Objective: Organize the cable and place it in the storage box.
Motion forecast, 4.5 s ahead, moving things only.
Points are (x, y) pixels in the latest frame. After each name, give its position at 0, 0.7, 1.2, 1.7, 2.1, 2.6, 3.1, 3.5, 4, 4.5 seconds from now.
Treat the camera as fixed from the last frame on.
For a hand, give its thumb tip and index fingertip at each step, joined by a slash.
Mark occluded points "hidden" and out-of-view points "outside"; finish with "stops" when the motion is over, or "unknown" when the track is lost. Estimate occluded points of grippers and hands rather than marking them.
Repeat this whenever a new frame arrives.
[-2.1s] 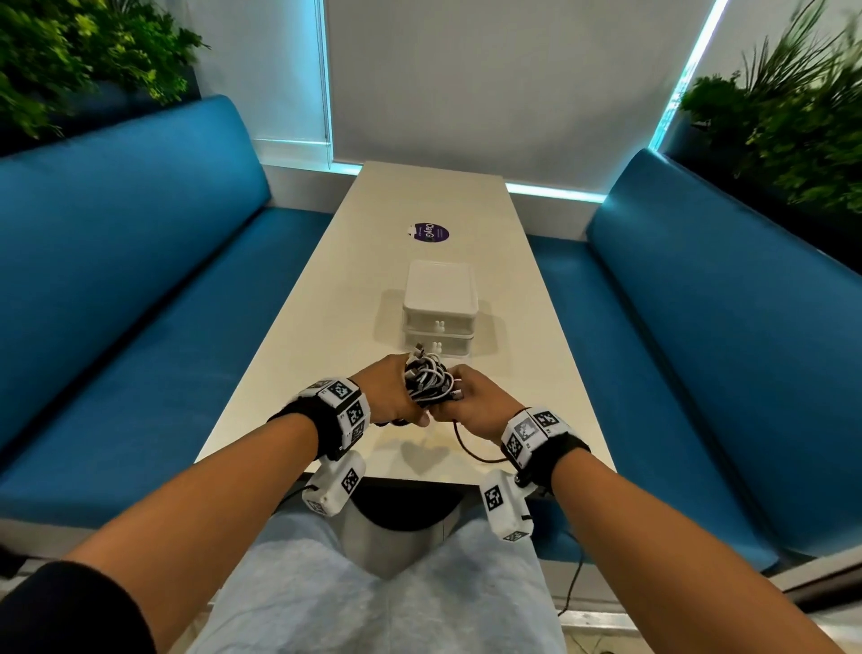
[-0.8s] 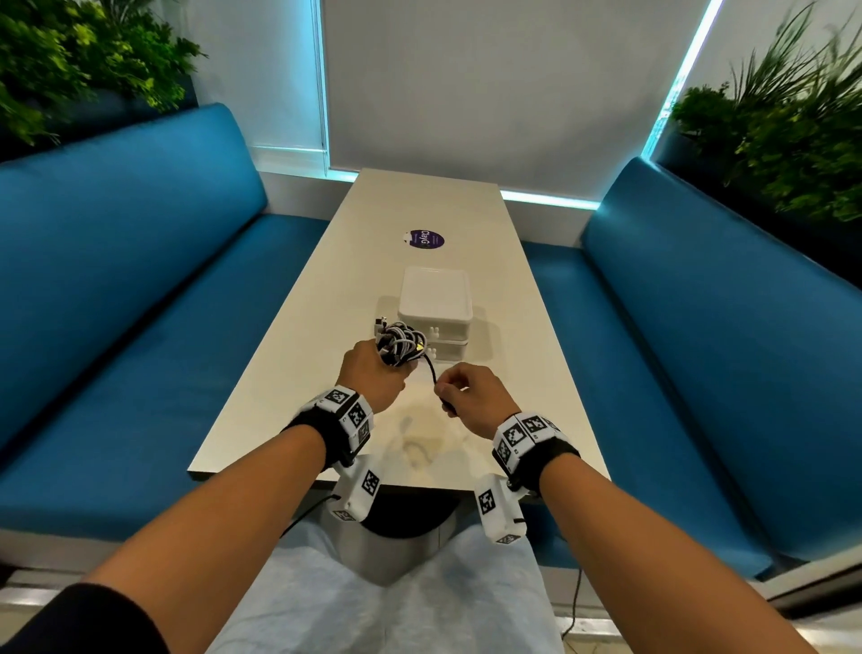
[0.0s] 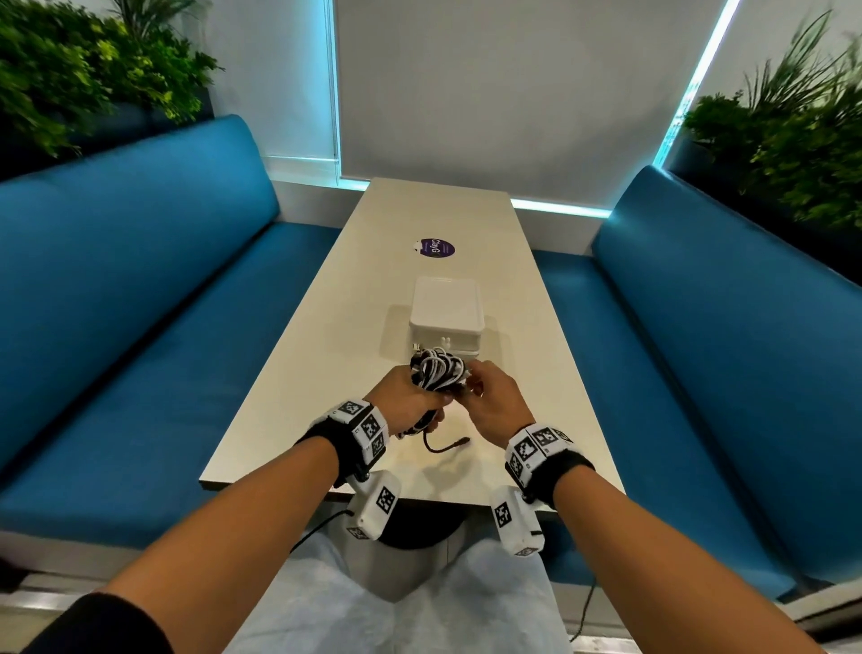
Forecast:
black and white cable bundle: (436, 372) (427, 368) (438, 404) (447, 431) (449, 424) (436, 413) (458, 428) (444, 404) (442, 420) (446, 409)
left hand: (450, 400)/(445, 403) (439, 396)/(427, 404) (430, 433)/(424, 421) (419, 419)/(431, 407) (427, 422)/(437, 403) (419, 422)/(418, 422) (431, 416)/(431, 397) (421, 394)/(432, 382) (424, 425)/(423, 423) (428, 412)/(430, 417)
right hand: (452, 385)/(452, 374) (437, 426)/(438, 433) (452, 429)/(451, 417) (427, 379)/(428, 388) (428, 468)/(445, 451) (440, 422)/(443, 408) (429, 434)/(450, 412) (436, 427)/(444, 414) (436, 439)/(447, 423) (446, 410)/(459, 405)

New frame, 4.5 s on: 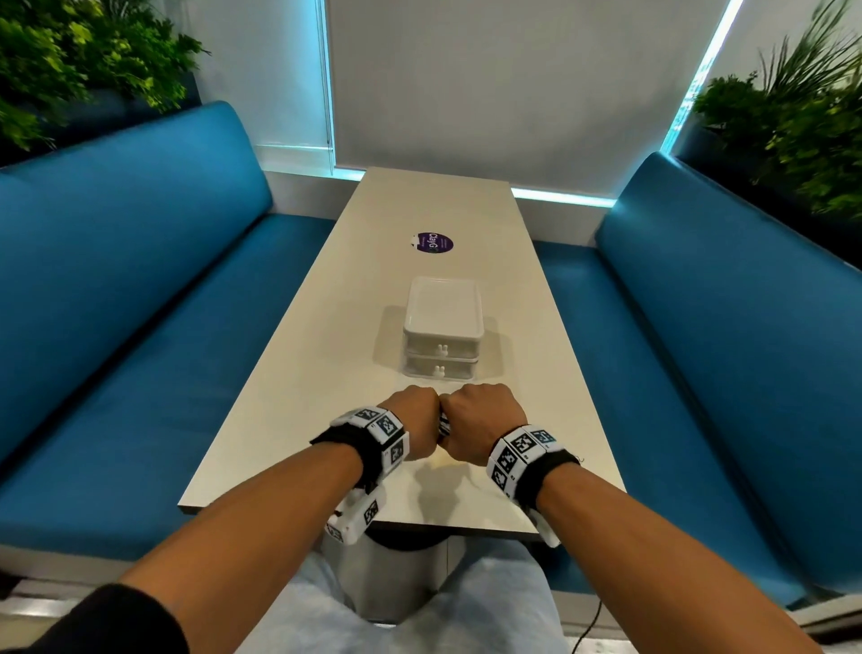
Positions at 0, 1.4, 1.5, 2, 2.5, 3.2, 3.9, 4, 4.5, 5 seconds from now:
black and white cable bundle: (443, 425) (430, 355) (432, 361) (430, 381) (432, 380) (432, 380) (441, 436) (440, 436) (442, 445) (434, 457)
small white storage box with drawers: (443, 325) (443, 325) (443, 325) (443, 325) (443, 325) (443, 325) (434, 388) (430, 383) (434, 376) (441, 378)
clear plastic drawer: (440, 368) (441, 403) (443, 413) (447, 431) (441, 470) stops
left hand: (424, 428)/(426, 433) (430, 411)/(417, 416) (436, 414)/(420, 433) (442, 425)/(420, 432) (400, 415)/(383, 441) (403, 447)/(388, 459) (418, 403)/(430, 361) (425, 421)/(426, 362) (422, 423)/(423, 368) (433, 422)/(420, 370)
right hand: (443, 426)/(456, 421) (448, 369)/(452, 361) (449, 377)/(453, 369) (448, 401)/(451, 389) (447, 401)/(450, 387) (445, 402)/(450, 386) (455, 462)/(463, 451) (451, 455)/(458, 450) (431, 436)/(452, 428) (440, 437)/(460, 433)

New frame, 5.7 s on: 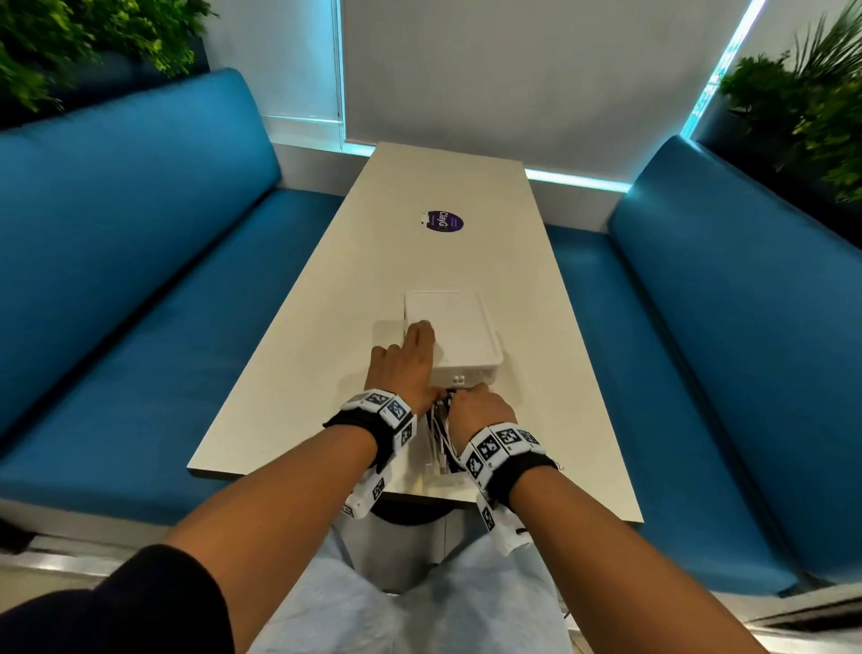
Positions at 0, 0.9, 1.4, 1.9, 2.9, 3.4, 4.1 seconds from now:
black and white cable bundle: (443, 429) (461, 427) (460, 428) (453, 424) (456, 406) (457, 401) (449, 397)
clear plastic drawer: (447, 449) (447, 449) (447, 449) (452, 435) (459, 417) (456, 413) (456, 406)
right hand: (461, 404)/(463, 404) (472, 408)/(474, 405) (487, 399)/(504, 386) (456, 409)/(500, 385) (460, 400)/(498, 410) (478, 392)/(494, 400) (466, 395)/(485, 378)

